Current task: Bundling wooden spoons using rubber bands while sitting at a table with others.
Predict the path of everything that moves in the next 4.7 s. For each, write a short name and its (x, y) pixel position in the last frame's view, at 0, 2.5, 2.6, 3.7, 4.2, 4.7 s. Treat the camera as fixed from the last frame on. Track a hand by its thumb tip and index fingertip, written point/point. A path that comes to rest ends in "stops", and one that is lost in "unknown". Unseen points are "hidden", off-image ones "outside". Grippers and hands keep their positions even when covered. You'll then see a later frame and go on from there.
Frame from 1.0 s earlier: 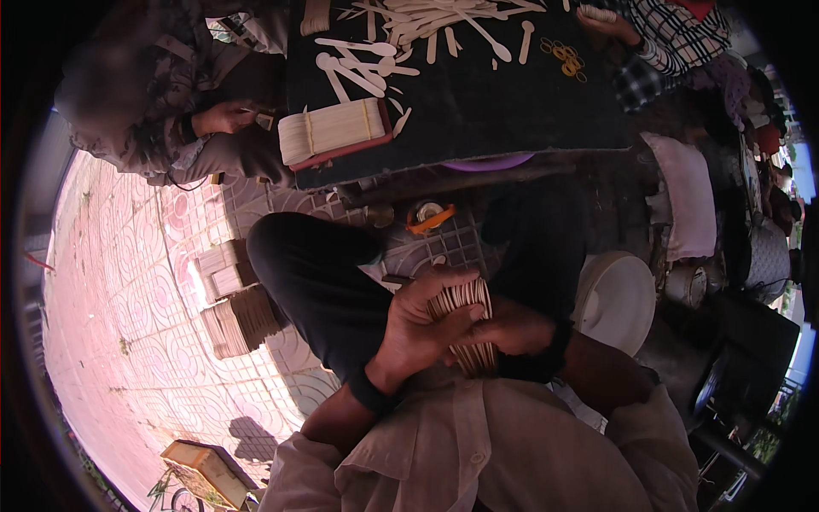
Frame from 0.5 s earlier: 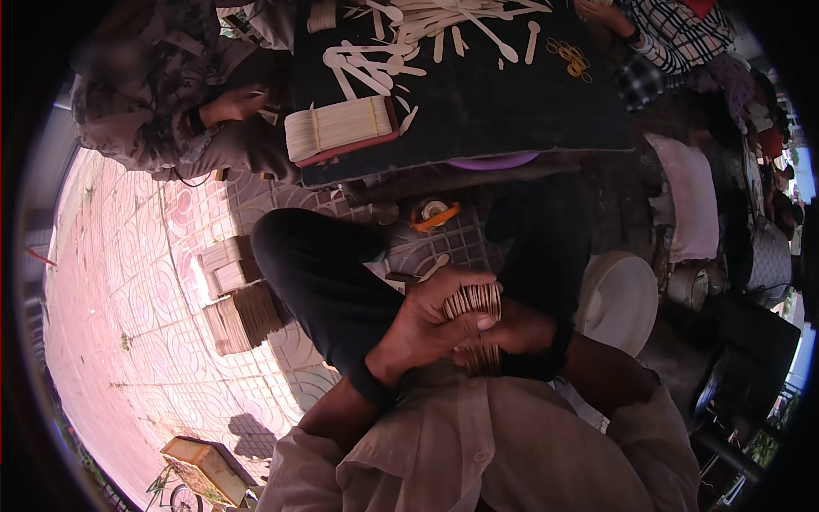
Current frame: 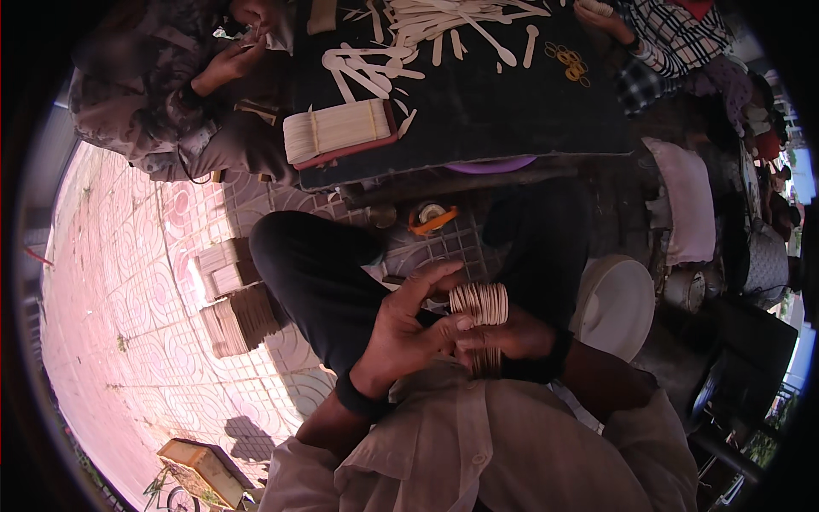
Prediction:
thick stack of wooden spoons: (481, 323) (472, 324) (471, 325) (475, 315) (502, 207) (517, 98)
left hand: (471, 313)/(467, 272) (482, 320)/(484, 290) (483, 318)/(485, 288) (446, 267)/(476, 268) (444, 126)/(463, 129) (414, 37)/(408, 29)
right hand: (463, 339)/(447, 326) (458, 344)/(454, 340) (458, 344)/(453, 340) (457, 326)/(447, 318) (483, 205)/(466, 195) (511, 90)/(497, 101)

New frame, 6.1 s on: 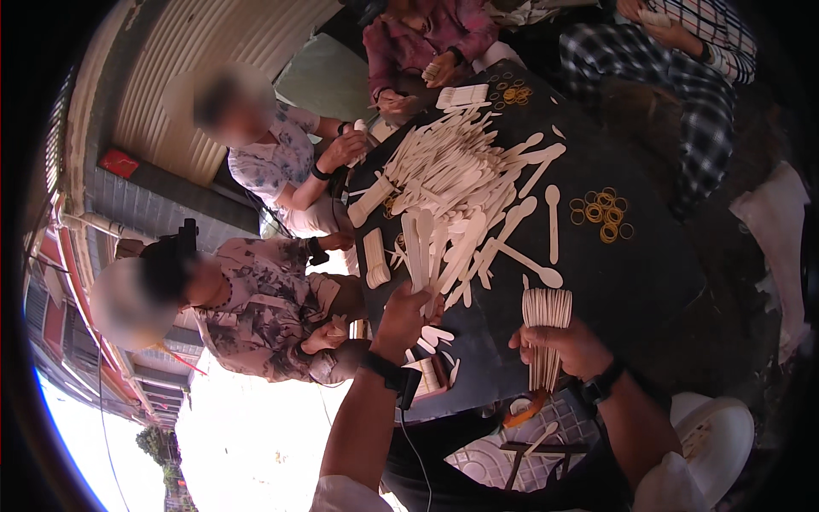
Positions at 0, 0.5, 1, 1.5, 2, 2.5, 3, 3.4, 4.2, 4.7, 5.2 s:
thick stack of wooden spoons: (545, 334) (545, 323) (554, 323) (544, 431) (523, 459) (527, 457) (516, 474) (545, 464) (508, 498) (493, 509) (496, 501)
small handful of wooden spoons: (424, 256) (463, 290) (463, 301) (507, 419) (501, 462) (487, 460) (495, 482) (478, 481) hidden hidden hidden
left hand: (435, 290)/(440, 285) (477, 321)/(487, 321) (469, 340)/(481, 343) (499, 452)/(512, 453) (493, 485)/(494, 469) (486, 485)/(495, 481) (497, 499)/(502, 484) (486, 494)/(498, 498) (467, 511)/(476, 496) outside/(481, 498) outside/(477, 492)
right hand: (531, 331)/(527, 320) (534, 313)/(529, 305) (542, 317)/(535, 300) (533, 430)/(528, 425) (518, 452)/(515, 436) (518, 449)/(519, 434) (507, 468)/(505, 454) (537, 454)/(538, 445) (508, 510)/(514, 499) outside outside

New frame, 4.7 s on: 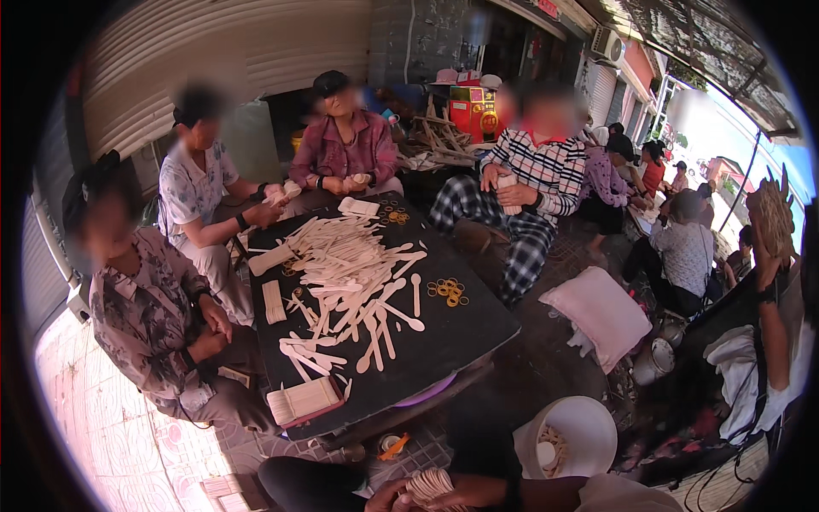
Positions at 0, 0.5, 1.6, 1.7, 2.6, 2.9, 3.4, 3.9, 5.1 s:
thick stack of wooden spoons: (433, 488) (430, 482) (431, 486) (432, 485) (402, 463) (403, 471) (406, 492) (431, 505) (447, 406)
left hand: (417, 497)/(417, 484) (416, 502)/(408, 483) (426, 503)/(416, 482) (429, 503)/(417, 481) (403, 460)/(384, 426) (404, 463)/(384, 428) (411, 477)/(397, 452) (424, 480)/(413, 466) (389, 349)/(378, 350)
right hand: (433, 502)/(422, 500) (428, 502)/(421, 507) (428, 507)/(419, 500) (433, 506)/(421, 498) (396, 473)/(379, 456) (400, 483)/(383, 469) (397, 502)/(385, 496) (409, 507)/(407, 507) (437, 406)/(429, 401)

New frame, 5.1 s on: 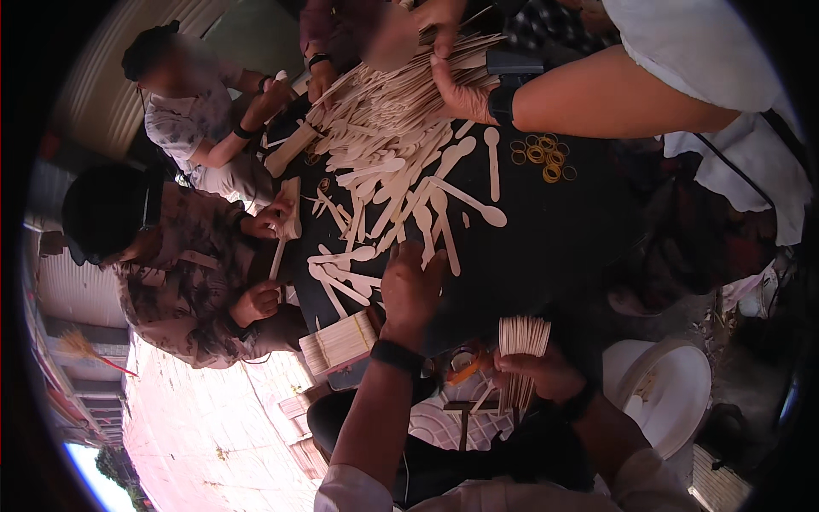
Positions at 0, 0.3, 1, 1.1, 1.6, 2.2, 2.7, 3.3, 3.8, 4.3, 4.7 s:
thick stack of wooden spoons: (521, 360) (516, 355) (516, 361) (516, 360) (514, 367) (513, 368) (513, 366) (513, 366) (519, 361) (525, 362) (484, 432)
small handful of wooden spoons: hidden hidden (416, 221) (407, 233) (439, 256) (466, 275) (463, 270) (494, 221) (503, 218) (478, 353) (451, 425)
left hand: (446, 257)/(431, 258) (436, 230)/(423, 236) (428, 227)/(415, 233) (415, 240)/(406, 246) (439, 273)/(433, 264) (454, 271)/(460, 264) (446, 268)/(455, 258) (476, 227)/(484, 212) (486, 230)/(492, 216) (479, 357)/(491, 348) (454, 437)/(460, 425)
right hand: (505, 360)/(497, 347) (506, 358)/(494, 342) (505, 361)/(490, 345) (504, 364)/(489, 346) (503, 369)/(489, 351) (503, 370)/(486, 350) (502, 371)/(485, 353) (502, 374)/(487, 356) (508, 368)/(494, 348) (515, 357)/(507, 348) (470, 435)/(463, 407)

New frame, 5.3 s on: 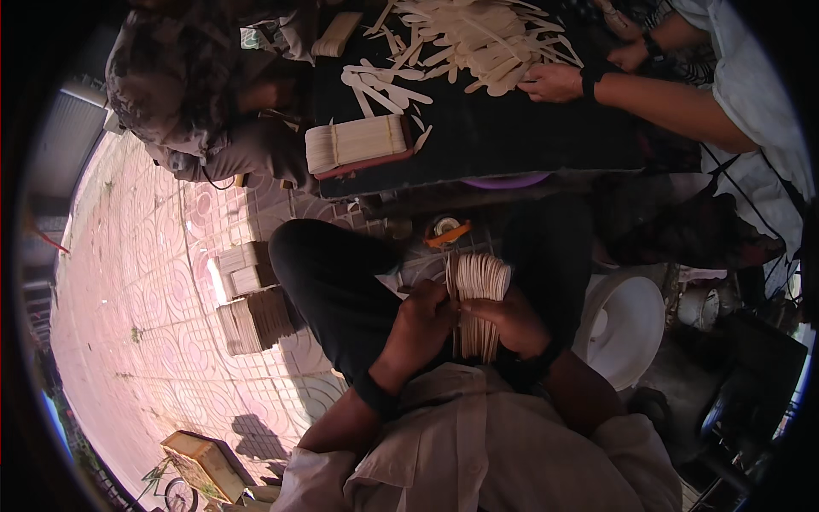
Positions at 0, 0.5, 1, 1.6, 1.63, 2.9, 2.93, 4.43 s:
thick stack of wooden spoons: (479, 303) (477, 304) (487, 325) (480, 339) (479, 340) hidden hidden (495, 266)
left hand: (453, 303)/(454, 300) (455, 303)/(446, 298) (480, 326)/(477, 267) (490, 333)/(492, 285) (491, 333)/(492, 285) (496, 349)/(479, 341) (497, 347)/(480, 338) (496, 333)/(495, 313)
right hand: (471, 304)/(461, 283) (469, 309)/(455, 283) (481, 335)/(458, 307) (472, 354)/(451, 329) (471, 354)/(451, 331) (450, 382)/(451, 387) (450, 380)/(451, 382) (496, 257)/(475, 248)

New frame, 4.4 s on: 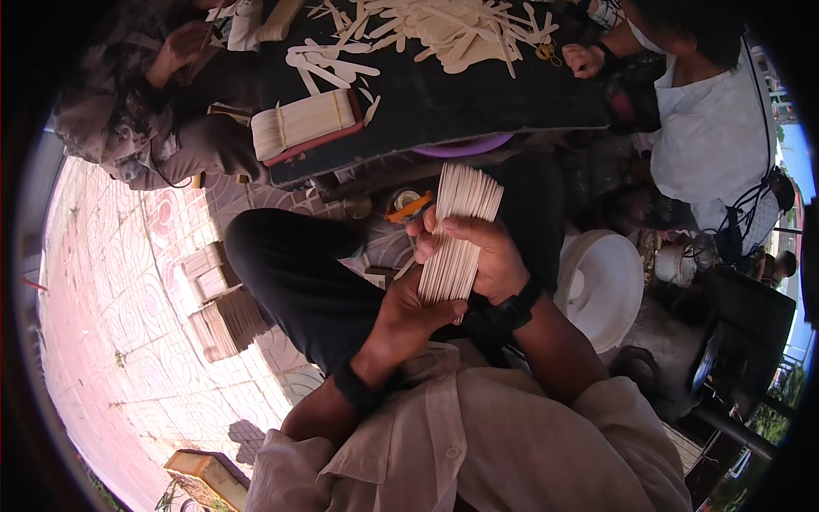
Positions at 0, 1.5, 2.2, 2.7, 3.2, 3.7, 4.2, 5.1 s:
thick stack of wooden spoons: (458, 236) (456, 239) (457, 233) (473, 214) (515, 123) (524, 100) (520, 96) (497, 101)
small handful of wooden spoons: hidden hidden hidden hidden hidden hidden (386, 37) (422, 71)
left hand: (468, 306)/(464, 285) (460, 305)/(458, 284) (447, 288)/(450, 286) (406, 250)/(418, 249) (428, 63)/(425, 55) (432, 59)/(433, 29) (388, 48)/(381, 50) (416, 90)/(398, 89)
right hand: (457, 226)/(433, 218) (455, 218)/(433, 215) (458, 210)/(438, 210) (473, 193)/(457, 189) (512, 107)/(497, 103) (518, 95)/(501, 84) (519, 86)/(504, 78) (495, 86)/(480, 80)

